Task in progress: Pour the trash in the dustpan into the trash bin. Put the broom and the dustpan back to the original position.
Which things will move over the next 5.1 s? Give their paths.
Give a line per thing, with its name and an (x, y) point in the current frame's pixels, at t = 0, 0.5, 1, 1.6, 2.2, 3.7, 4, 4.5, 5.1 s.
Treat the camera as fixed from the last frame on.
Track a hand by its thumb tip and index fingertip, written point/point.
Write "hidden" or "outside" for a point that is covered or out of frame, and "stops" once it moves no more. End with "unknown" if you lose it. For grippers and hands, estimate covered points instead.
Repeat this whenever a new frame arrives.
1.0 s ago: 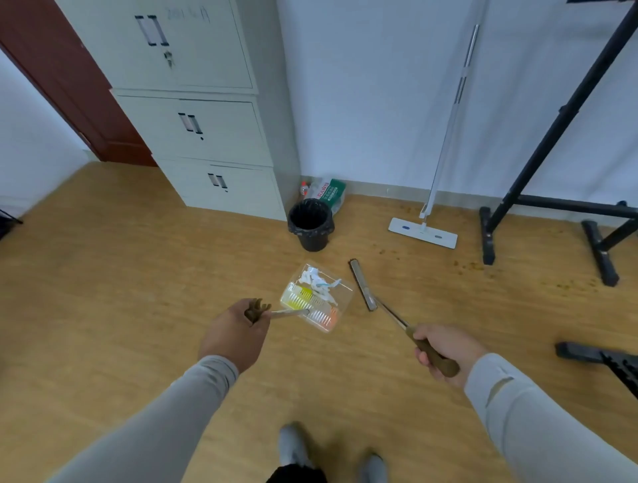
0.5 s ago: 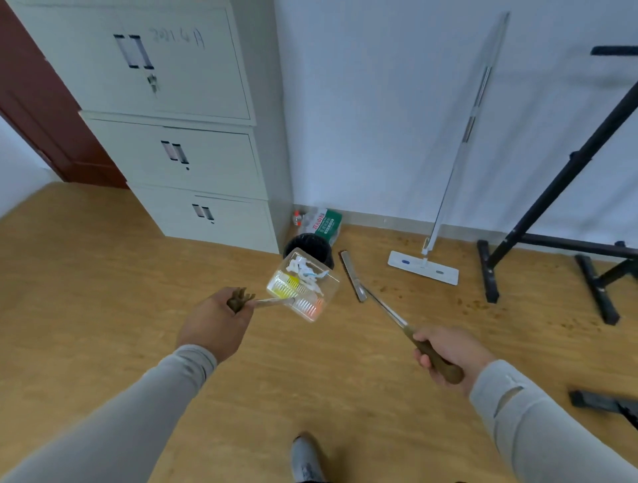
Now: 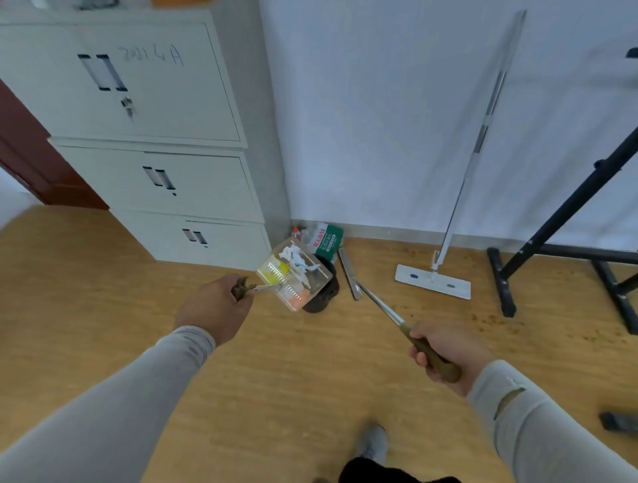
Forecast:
clear long-handled dustpan: (294, 276) (288, 231) (270, 223) (271, 222) (266, 221) (265, 223) (265, 222) (280, 214) (379, 252)
broom with brown grip: (385, 307) (360, 263) (324, 260) (319, 261) (312, 266) (307, 270) (310, 269) (350, 250) (450, 227)
white paper scraps: (297, 261) (296, 222) (280, 221) (283, 227) (275, 233) (308, 292) stops
yellow piece of trash: (276, 270) (277, 221) (264, 212) (275, 217) (276, 221) hidden hidden hidden hidden
orange piece of trash: (297, 297) (282, 247) (260, 234) hidden hidden (318, 289) stops
left hand: (251, 286)/(245, 285) (261, 238)/(258, 235) (254, 231)/(252, 230) (259, 239)/(260, 238) (250, 242)/(253, 241) (228, 257)/(244, 261) (227, 255)/(245, 260) (265, 189)/(259, 190) (346, 218)/(338, 227)
right hand: (413, 335)/(408, 340) (379, 290)/(374, 293) (332, 285)/(327, 288) (324, 284)/(319, 286) (318, 290)/(313, 292) (314, 294)/(309, 295) (316, 294)/(312, 295) (367, 266)/(356, 266) (486, 197)/(467, 203)

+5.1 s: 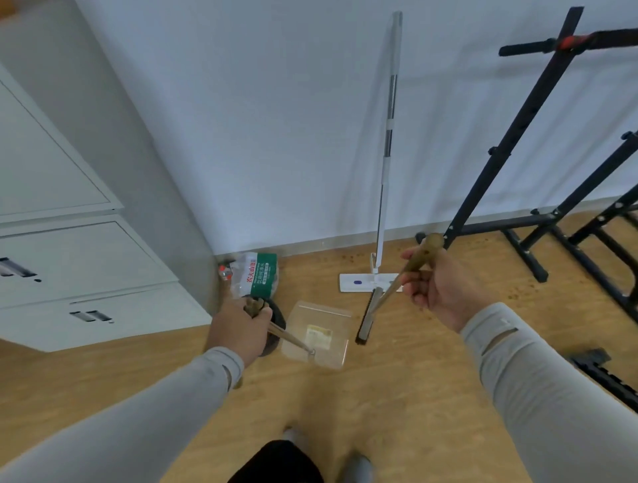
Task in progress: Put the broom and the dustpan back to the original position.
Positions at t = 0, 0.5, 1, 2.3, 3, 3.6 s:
clear long-handled dustpan: (317, 337) (312, 286) (321, 274) (327, 256) (332, 255) (323, 256)
broom with brown grip: (390, 292) (367, 235) (341, 216) (337, 201) (343, 202) (333, 203)
left hand: (266, 305)/(259, 318) (301, 284)/(297, 286) (318, 271)/(312, 273) (349, 254)/(337, 255) (355, 256)/(342, 251) (351, 256)/(341, 246)
right hand: (420, 251)/(400, 259) (375, 205)/(374, 204) (353, 198)/(359, 205) (338, 188)/(344, 193) (340, 194)/(349, 198) (335, 195)/(342, 198)

